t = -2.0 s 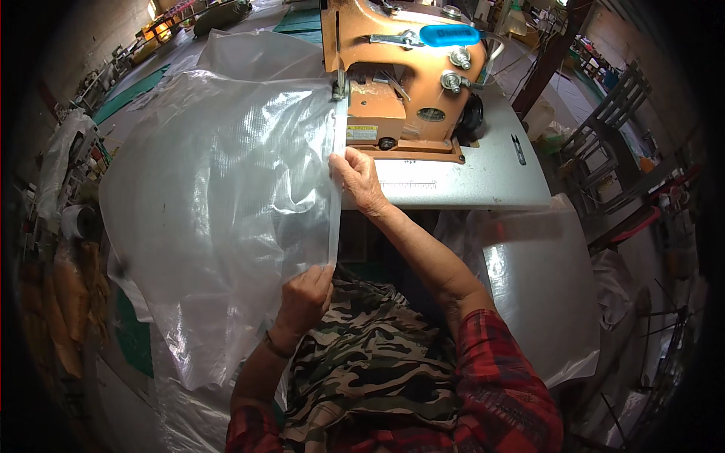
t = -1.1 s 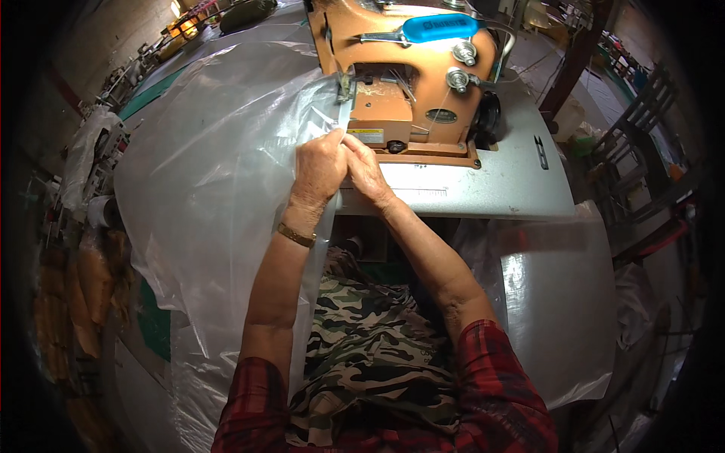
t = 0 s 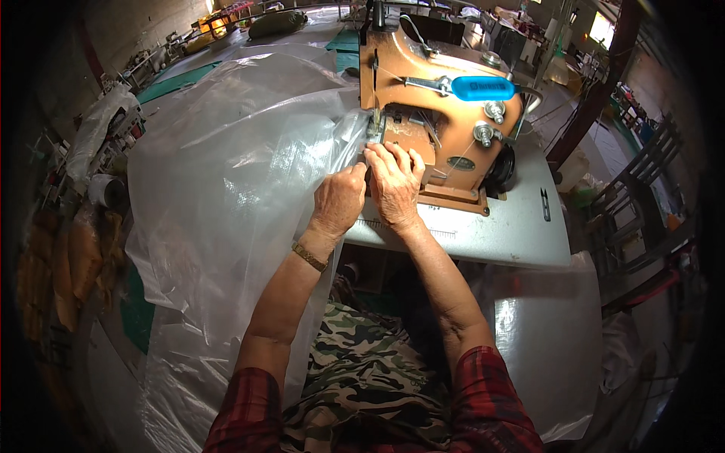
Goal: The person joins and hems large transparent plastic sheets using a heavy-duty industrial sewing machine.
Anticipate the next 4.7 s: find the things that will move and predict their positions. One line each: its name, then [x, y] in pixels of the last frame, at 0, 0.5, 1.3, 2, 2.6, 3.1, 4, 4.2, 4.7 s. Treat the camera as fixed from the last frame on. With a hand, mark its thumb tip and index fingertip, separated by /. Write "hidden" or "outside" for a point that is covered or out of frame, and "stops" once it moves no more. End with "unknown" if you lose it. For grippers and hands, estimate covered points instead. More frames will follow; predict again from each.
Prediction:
large translucent plastic bag: [238, 187] [236, 183] [223, 198] [228, 202] [224, 204] [221, 211] [228, 189] [218, 192] [211, 227]
black thread snips: [545, 205] [545, 205] [544, 197] [531, 200] [428, 201] [365, 121] [508, 209] [541, 215] [542, 220]
left hand: [359, 180]/[360, 170] [357, 173]/[358, 164] [338, 148]/[342, 147] [331, 132]/[327, 130] [313, 144]/[311, 138] [316, 140]/[315, 131] [310, 143]/[309, 137] [314, 148]/[314, 143] [330, 270]/[306, 237]
right hand: [372, 171]/[368, 151] [373, 169]/[369, 149] [532, 202]/[541, 196] [541, 205]/[542, 203] [436, 212]/[444, 196] [364, 137]/[382, 131] [503, 211]/[512, 208] [538, 215]/[547, 220] [448, 216]/[456, 195]

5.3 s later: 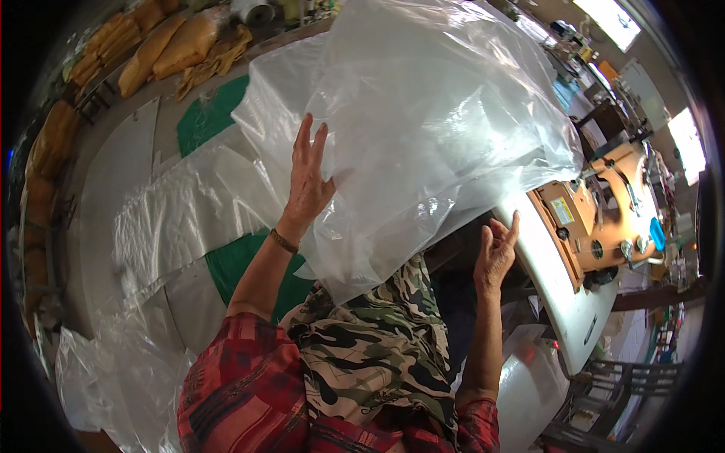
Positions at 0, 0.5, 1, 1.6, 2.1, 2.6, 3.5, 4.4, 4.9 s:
large translucent plastic bag: [419, 136] [434, 141] [426, 135] [433, 129] [429, 129] [426, 125] [429, 144] [357, 153] [211, 187]
left hand: [336, 169]/[324, 124] [348, 142]/[360, 117] [329, 120]/[340, 100] [272, 74]/[304, 52] [281, 100]/[305, 80] [348, 163]/[356, 154] [350, 156]/[358, 149] [255, 223]/[272, 218] [402, 113]/[413, 117]
right hand: [486, 228]/[517, 211] [475, 225]/[503, 209] [461, 213]/[473, 211] [464, 213]/[457, 219] [468, 223]/[457, 228] [475, 226]/[463, 231] [483, 237]/[467, 241] [433, 182]/[422, 177] [400, 175]/[389, 173]

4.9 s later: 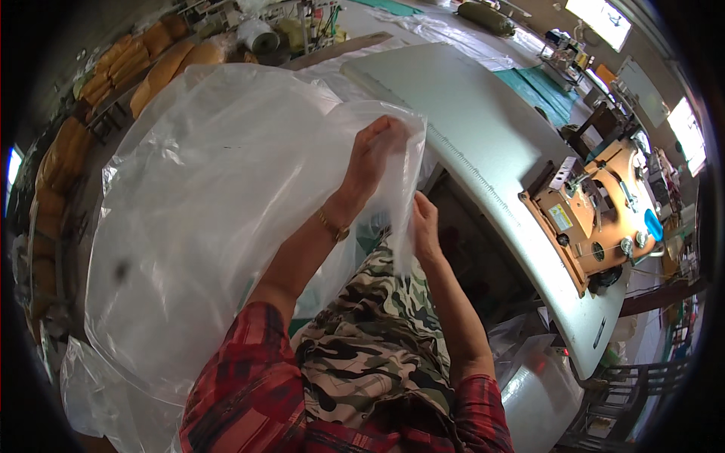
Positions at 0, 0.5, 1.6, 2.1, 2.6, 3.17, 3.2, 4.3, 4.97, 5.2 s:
large translucent plastic bag: [227, 210] [285, 224] [340, 239] [295, 187] [440, 216] [399, 217] [406, 221] [481, 291] [447, 275] [415, 262]
clear crinkled plastic sheet: [515, 337] [515, 337] [515, 337] [515, 337] [515, 337] [515, 337] [515, 337] [493, 373] [516, 378] [524, 392]
left hand: [398, 138]/[409, 141] [411, 162]/[417, 163] [301, 329]/[299, 311] [88, 141]/[72, 141] [375, 43]/[380, 38] [377, 51]/[385, 47] [394, 57]/[405, 51] [497, 334]/[497, 326] [495, 325]/[486, 324] [496, 342]/[503, 326]
right hand: [402, 196]/[392, 195] [399, 251]/[410, 231] [470, 147]/[458, 142] [432, 218]/[422, 223] [547, 350]/[539, 329] [510, 314]/[511, 306] [508, 312]/[509, 304] [476, 360]/[478, 360] [492, 400]/[492, 397] [508, 443]/[512, 440]

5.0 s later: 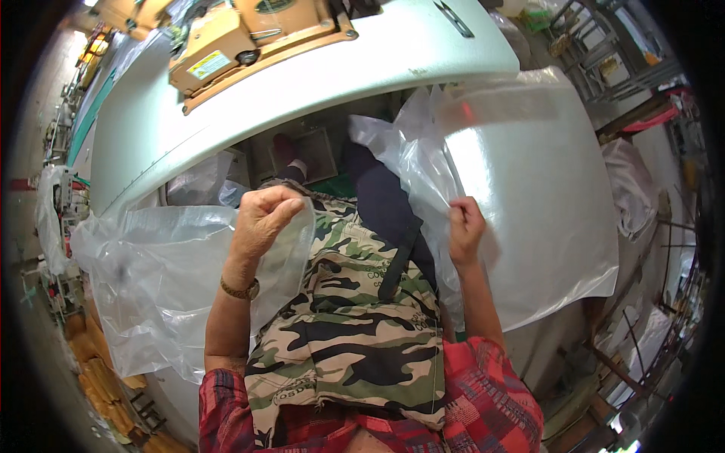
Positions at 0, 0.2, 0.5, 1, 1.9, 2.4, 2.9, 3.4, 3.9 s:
large translucent plastic bag: [181, 283] [182, 290] [173, 303] [155, 311] [153, 311] [150, 308] [134, 359] [153, 306] [152, 297]
clear crinkled plastic sheet: [425, 181] [426, 206] [502, 214] [391, 325] [258, 140] [205, 184] [196, 219] [230, 204] [225, 249]
left hand: [301, 202]/[300, 211] [326, 210]/[326, 178] [330, 231]/[337, 191] [271, 259]/[257, 163] [231, 236]/[237, 229] [172, 265]/[181, 265] [80, 385]/[78, 359] [229, 146]/[192, 132] [260, 117]/[269, 121]
right hand: [455, 209]/[451, 207] [516, 247]/[513, 241] [623, 283]/[624, 265] [394, 343]/[379, 344] [402, 134]/[402, 133] [392, 65]/[382, 90] [305, 54]/[309, 81] [315, 55]/[306, 79] [291, 107]/[282, 123]

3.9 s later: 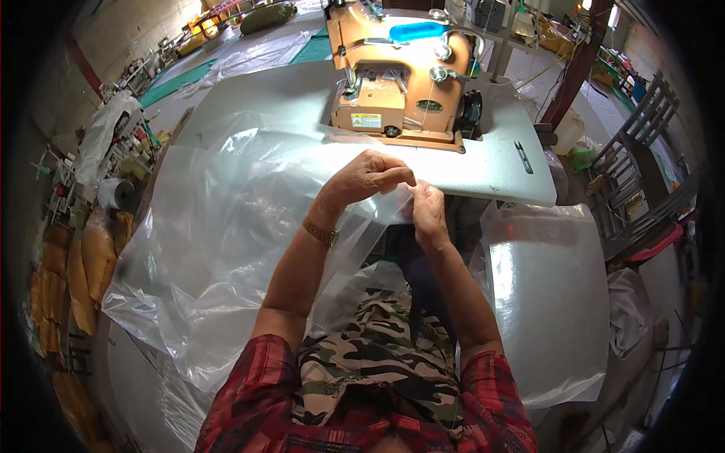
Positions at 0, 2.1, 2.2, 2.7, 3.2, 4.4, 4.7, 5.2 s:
large translucent plastic bag: [232, 260] [226, 252] [222, 248] [241, 219] [268, 193] [254, 242] [253, 233] [255, 232]
clear crinkled plastic sheet: [346, 255] [305, 277] [295, 280] [330, 212] [379, 266] hidden hidden hidden
left hand: [411, 180]/[408, 185] [278, 59]/[269, 66] [267, 26]/[259, 32] outside [155, 9]/[157, 12] [383, 167]/[373, 165] [383, 158]/[375, 160] [389, 149]/[377, 162]
right hand: [412, 183]/[399, 191] [308, 186]/[315, 184] [311, 174]/[318, 165] [277, 202]/[273, 214] [368, 113]/[370, 87] [377, 215]/[379, 209] [377, 179]/[378, 200] [391, 173]/[390, 159]

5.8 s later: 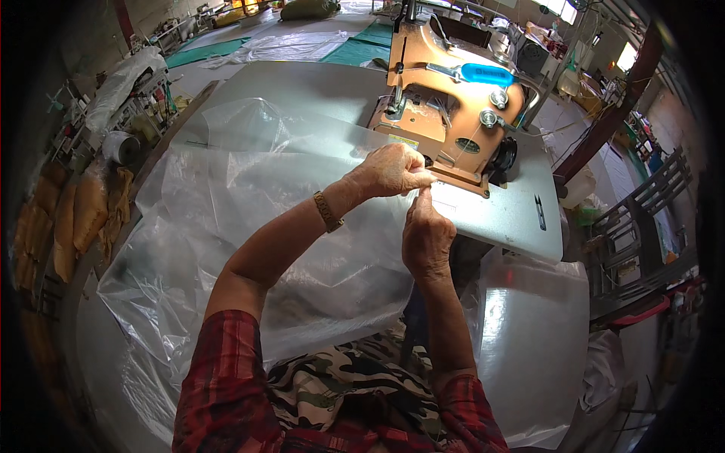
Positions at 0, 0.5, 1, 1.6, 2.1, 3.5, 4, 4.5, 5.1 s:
large translucent plastic bag: [255, 232] [254, 223] [258, 205] [254, 212] [248, 211] [246, 203] [241, 209] [247, 207] [257, 208]
clear crinkled plastic sheet: hidden hidden hidden hidden hidden [373, 246] [371, 253] [364, 249] [358, 258]
left hand: [429, 176]/[414, 187] [429, 141]/[421, 136] [425, 130]/[408, 138] [409, 135]/[398, 143] [405, 130]/[398, 139] [379, 116]/[379, 116] [384, 111]/[382, 111] [384, 106]/[384, 106] [363, 225]/[362, 178]
right hand: [416, 205]/[427, 182] [421, 205]/[427, 204] [419, 151]/[410, 163] [407, 152]/[411, 135] [400, 150]/[408, 136] [400, 129]/[400, 126] [400, 132]/[396, 125] [402, 131]/[399, 120] [399, 130]/[398, 119]

